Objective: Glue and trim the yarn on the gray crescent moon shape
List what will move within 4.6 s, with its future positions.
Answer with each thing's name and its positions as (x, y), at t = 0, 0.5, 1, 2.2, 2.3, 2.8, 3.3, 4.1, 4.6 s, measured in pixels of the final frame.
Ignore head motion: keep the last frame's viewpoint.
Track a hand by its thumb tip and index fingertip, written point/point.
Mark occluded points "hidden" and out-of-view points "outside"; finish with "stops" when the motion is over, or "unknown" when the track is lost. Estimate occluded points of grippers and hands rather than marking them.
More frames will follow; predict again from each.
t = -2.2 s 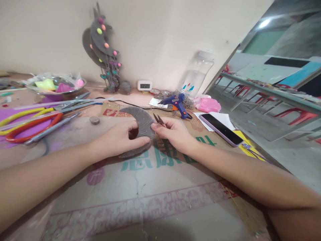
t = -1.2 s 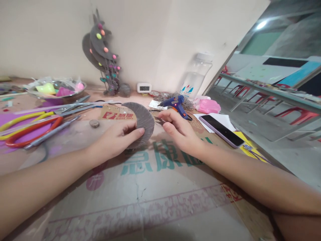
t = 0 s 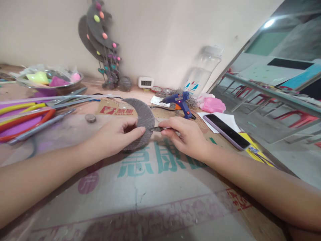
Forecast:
small dark thread snips: (159, 129) (159, 130) (158, 131) (158, 132) (159, 132) (158, 132) (159, 131) (158, 131) (162, 123)
right hand: (164, 130)/(161, 129) (162, 133)/(160, 128) (162, 133)/(160, 130) (162, 134)/(159, 130) (163, 134)/(159, 131) (163, 134)/(159, 130) (163, 133)/(160, 128) (162, 133)/(159, 129) (155, 126)/(157, 132)

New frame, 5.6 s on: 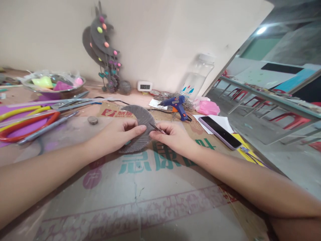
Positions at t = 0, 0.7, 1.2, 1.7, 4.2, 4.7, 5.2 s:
gray yarn-wrapped crescent moon: (146, 123) (146, 125) (146, 124) (145, 123) (153, 119) (152, 119) (158, 113)
small dark thread snips: (157, 129) (163, 124) (162, 125) (163, 125) (166, 116) (166, 116) (175, 114)
left hand: (147, 128)/(133, 137) (149, 133)/(147, 139) (148, 131)/(148, 136) (149, 130)/(148, 134) unknown
right hand: (149, 133)/(158, 139) (154, 129)/(154, 132) (153, 131)/(154, 134) (152, 133)/(150, 134) (160, 121)/(165, 125) (160, 122)/(165, 126) (166, 118)/(168, 124)

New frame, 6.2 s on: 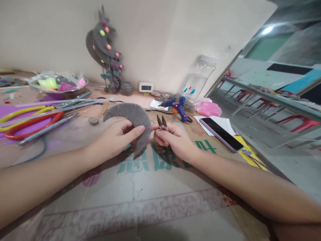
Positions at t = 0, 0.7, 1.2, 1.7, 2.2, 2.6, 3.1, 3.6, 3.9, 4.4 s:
gray yarn-wrapped crescent moon: (141, 120) (140, 118) (141, 119) (143, 123) (145, 125) (145, 126) (148, 128) (149, 138) (141, 129) (145, 139)
small dark thread snips: (162, 124) (162, 127) (157, 130) (160, 126) (157, 129) (160, 127) (162, 121) (163, 133) (158, 127) (163, 124)
left hand: (145, 127)/(132, 141) (145, 125)/(134, 138) (148, 127)/(134, 142) (149, 134)/(133, 146) (141, 123)/(134, 139) (145, 131)/(137, 144) (149, 136)/(151, 135) (146, 129)/(142, 136) (139, 116)/(135, 127) (145, 125)/(140, 134)
right hand: (155, 131)/(153, 134) (151, 133)/(152, 139) (148, 136)/(154, 142) (148, 133)/(152, 136) (148, 134)/(152, 139) (150, 131)/(155, 137) (153, 127)/(159, 134) (150, 135)/(156, 141) (153, 130)/(151, 134) (152, 127)/(163, 136)

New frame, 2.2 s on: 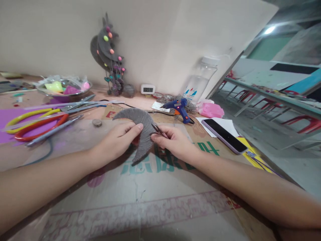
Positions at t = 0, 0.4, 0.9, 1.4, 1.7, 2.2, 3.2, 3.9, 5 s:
gray yarn-wrapped crescent moon: (147, 127) (148, 128) (150, 130) (151, 140) (143, 131) (148, 141) (145, 131) (143, 127) (148, 137)
small dark thread snips: (159, 131) (162, 128) (165, 123) (165, 135) (160, 129) (165, 126) (160, 135) (161, 127) (165, 127)
left hand: (143, 125)/(136, 141) (148, 133)/(139, 146) (151, 138)/(153, 137) (149, 131)/(144, 138) (141, 118)/(138, 129) (147, 127)/(143, 136) (148, 127)/(149, 133) (151, 132)/(148, 135) (154, 143)/(153, 147)
right hand: (151, 136)/(155, 141) (152, 133)/(157, 139) (156, 128)/(162, 136) (152, 137)/(159, 143) (155, 132)/(153, 136) (154, 129)/(165, 138) (149, 139)/(152, 140) (162, 130)/(157, 125) (154, 130)/(161, 139)

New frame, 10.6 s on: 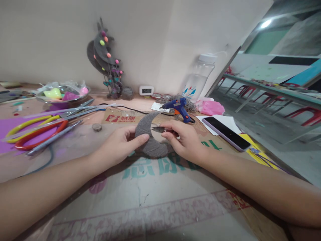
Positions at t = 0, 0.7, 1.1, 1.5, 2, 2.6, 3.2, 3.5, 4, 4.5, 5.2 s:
small dark thread snips: (160, 129) (170, 134) (160, 130) (158, 133) stops

